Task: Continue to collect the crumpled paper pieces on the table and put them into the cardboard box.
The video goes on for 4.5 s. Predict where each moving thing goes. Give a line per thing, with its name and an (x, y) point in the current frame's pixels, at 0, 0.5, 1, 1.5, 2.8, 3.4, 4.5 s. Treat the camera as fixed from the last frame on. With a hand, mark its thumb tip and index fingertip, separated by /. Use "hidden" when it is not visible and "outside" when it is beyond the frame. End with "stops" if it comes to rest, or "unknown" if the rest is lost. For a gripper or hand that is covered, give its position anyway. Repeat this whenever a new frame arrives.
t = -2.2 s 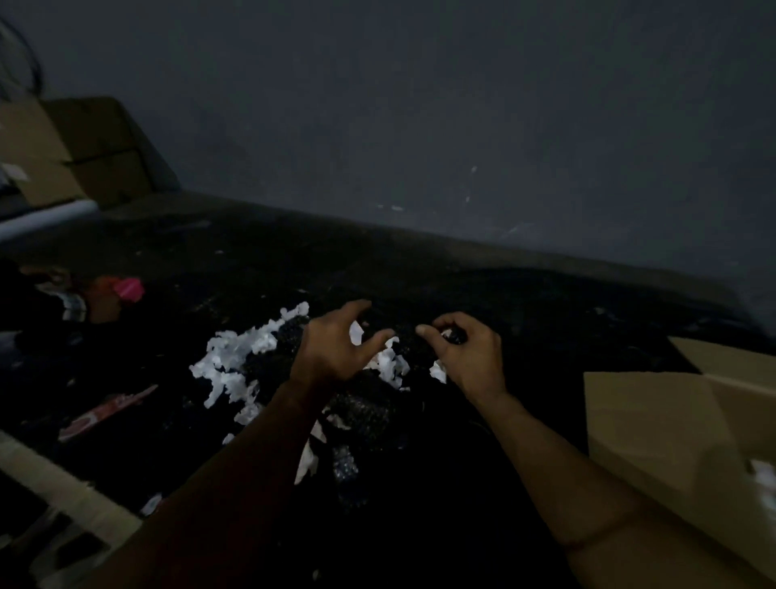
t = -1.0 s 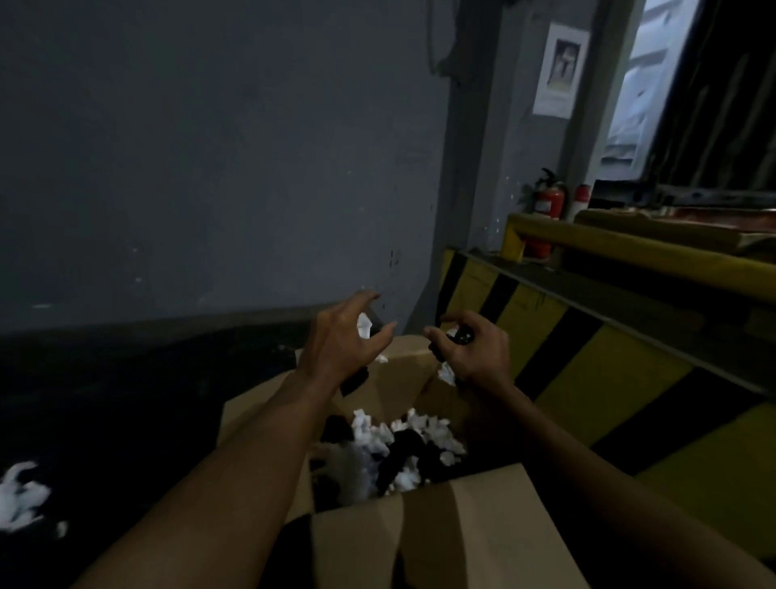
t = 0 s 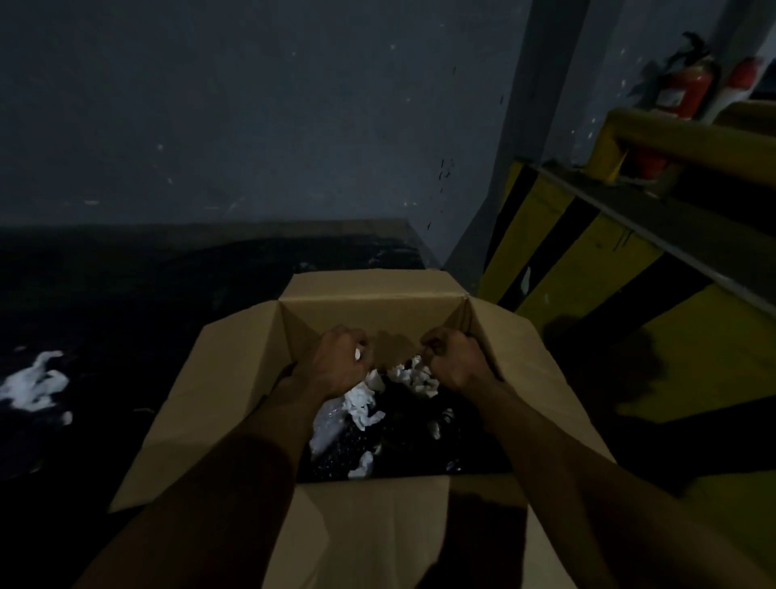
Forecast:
left hand: (368, 347)/(366, 346) (243, 342)/(229, 323) outside outside outside outside outside
right hand: (426, 351)/(420, 347) (281, 324)/(287, 315) outside outside outside outside outside

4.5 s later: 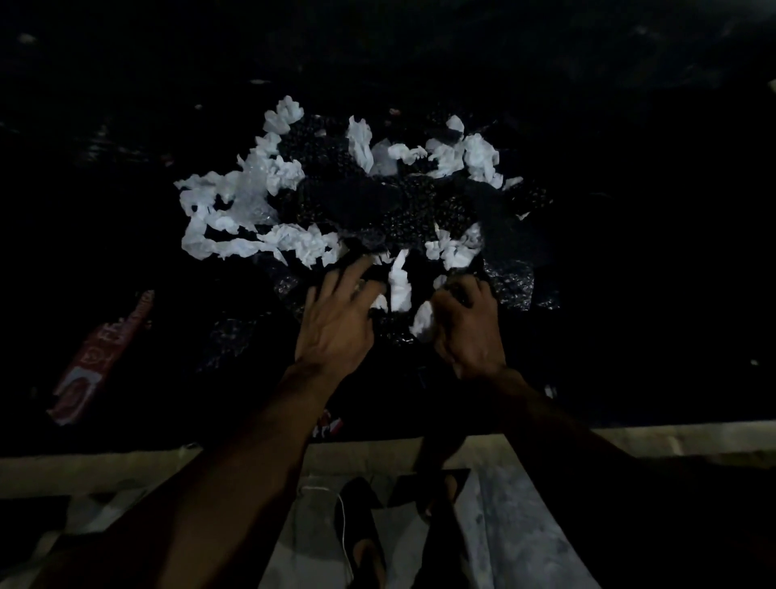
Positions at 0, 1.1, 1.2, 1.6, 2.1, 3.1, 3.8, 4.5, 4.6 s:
wad of white paper and black plastic: (373, 295) (371, 39) outside hidden hidden outside outside hidden hidden
crumpled white paper wad: (426, 318) (517, 109) (560, 5) hidden hidden hidden outside hidden hidden
left hand: (358, 320)/(378, 286) (408, 143)/(383, 109) (418, 88)/(385, 40) outside outside outside outside outside outside
right hand: (435, 322)/(433, 306) (446, 152)/(458, 126) (453, 82)/(479, 49) outside outside outside outside outside outside

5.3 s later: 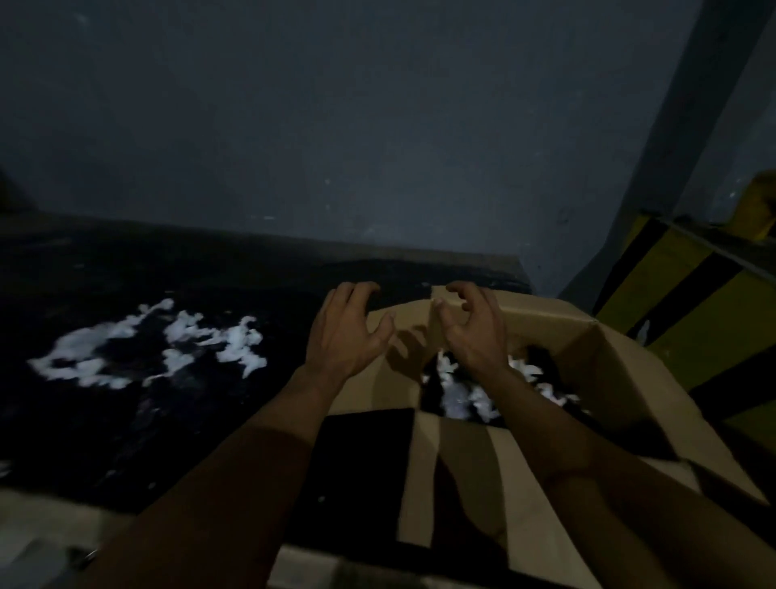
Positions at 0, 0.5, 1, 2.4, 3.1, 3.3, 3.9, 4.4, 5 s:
bunch of white paper and black bubble wrap: hidden hidden hidden (255, 323) (255, 323) (260, 321) (253, 305) (236, 253) (274, 248)
small crumpled white paper ball: hidden hidden hidden (242, 349) (301, 329) (298, 331) (295, 317) (288, 252) (356, 252)
left hand: (388, 315)/(374, 290) (122, 379)/(106, 355) (155, 335)/(141, 318) (221, 343)/(217, 338) (275, 327)/(275, 312) (268, 325)/(264, 326) (260, 305)/(257, 296) (242, 256)/(238, 243) (283, 254)/(280, 238)
right hand: (439, 300)/(446, 288) (191, 343)/(206, 329) (203, 316)/(213, 307) (240, 352)/(247, 349) (299, 331)/(300, 320) (288, 330)/(298, 330) (284, 322)/(285, 312) (268, 251)/(275, 240) (332, 250)/(345, 243)

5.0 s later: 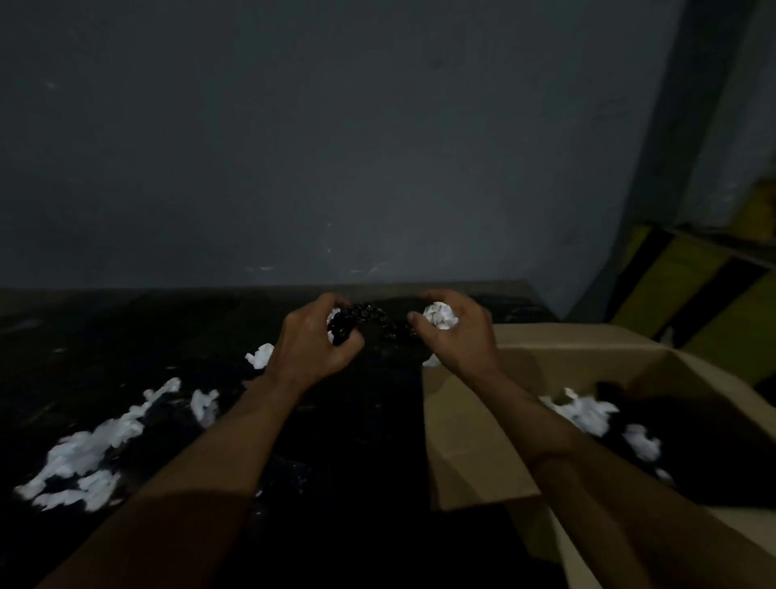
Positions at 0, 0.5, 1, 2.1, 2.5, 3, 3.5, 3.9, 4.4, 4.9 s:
bunch of white paper and black bubble wrap: (343, 323) (513, 356) (670, 341) (568, 391) (590, 390) hidden hidden hidden hidden hidden
small crumpled white paper ball: (440, 316) (666, 360) outside (621, 381) (651, 385) hidden hidden hidden hidden hidden
left hand: (358, 330)/(350, 311) (537, 369)/(521, 340) (690, 350)/(678, 328) (586, 394)/(564, 381) (612, 387)/(585, 363) (603, 385)/(591, 372) (503, 415)/(479, 394) outside/(172, 575) outside/(42, 585) (144, 535)/(135, 510)
right hand: (413, 317)/(423, 307) (625, 352)/(629, 339) (745, 336)/(749, 328) (605, 386)/(616, 383) (628, 390)/(623, 369) (662, 391)/(646, 385) (542, 394)/(542, 388) (282, 530)/(292, 506) (173, 560)/(194, 516) (190, 507)/(212, 470)

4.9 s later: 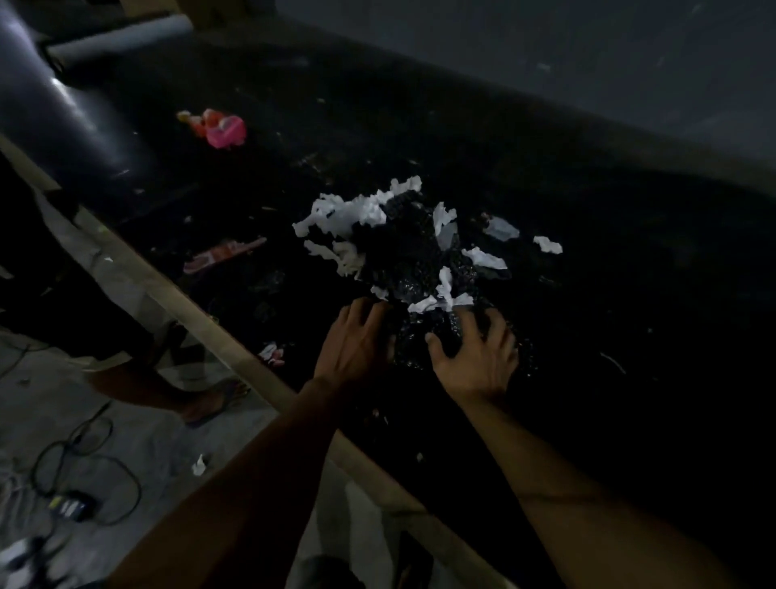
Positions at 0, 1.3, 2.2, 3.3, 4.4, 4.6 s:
bundle of black plastic with white paper scraps: (427, 325) (427, 325) (435, 316) (461, 215) outside outside
left hand: (391, 340)/(387, 311) (420, 300)/(421, 285) (420, 304)/(404, 297) (431, 188)/(427, 169) outside outside
right hand: (431, 336)/(456, 310) (439, 311)/(467, 291) (448, 324)/(462, 322) (498, 232)/(516, 213) outside unknown

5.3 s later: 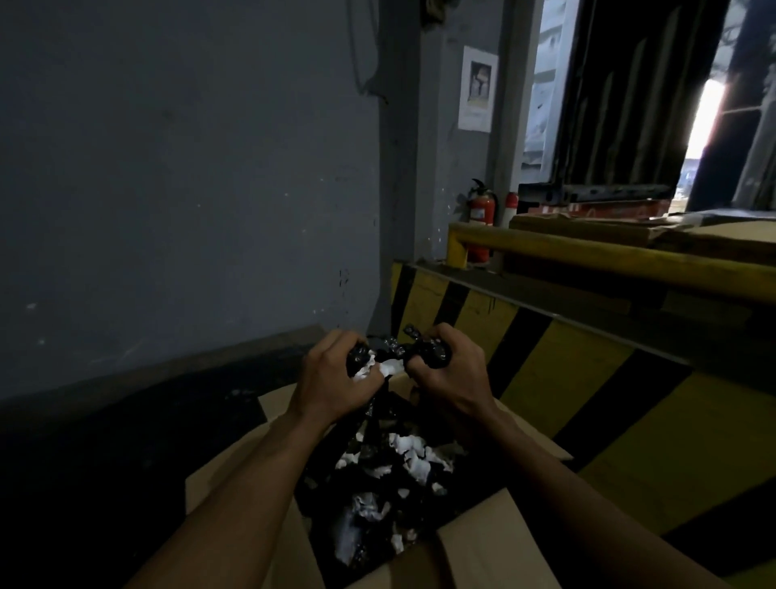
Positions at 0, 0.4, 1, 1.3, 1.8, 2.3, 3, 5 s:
bundle of black plastic with white paper scraps: (394, 357) (384, 381) (374, 437) (384, 426) hidden hidden hidden hidden
left hand: (379, 366)/(366, 352) (375, 389)/(362, 373) (362, 450)/(342, 443) (373, 446)/(341, 431) (348, 418)/(330, 404) outside unknown
right hand: (413, 356)/(426, 353) (401, 379)/(410, 376) (385, 432)/(386, 420) (403, 419)/(401, 412) (394, 386)/(391, 386) (110, 544)/(126, 525) outside unknown

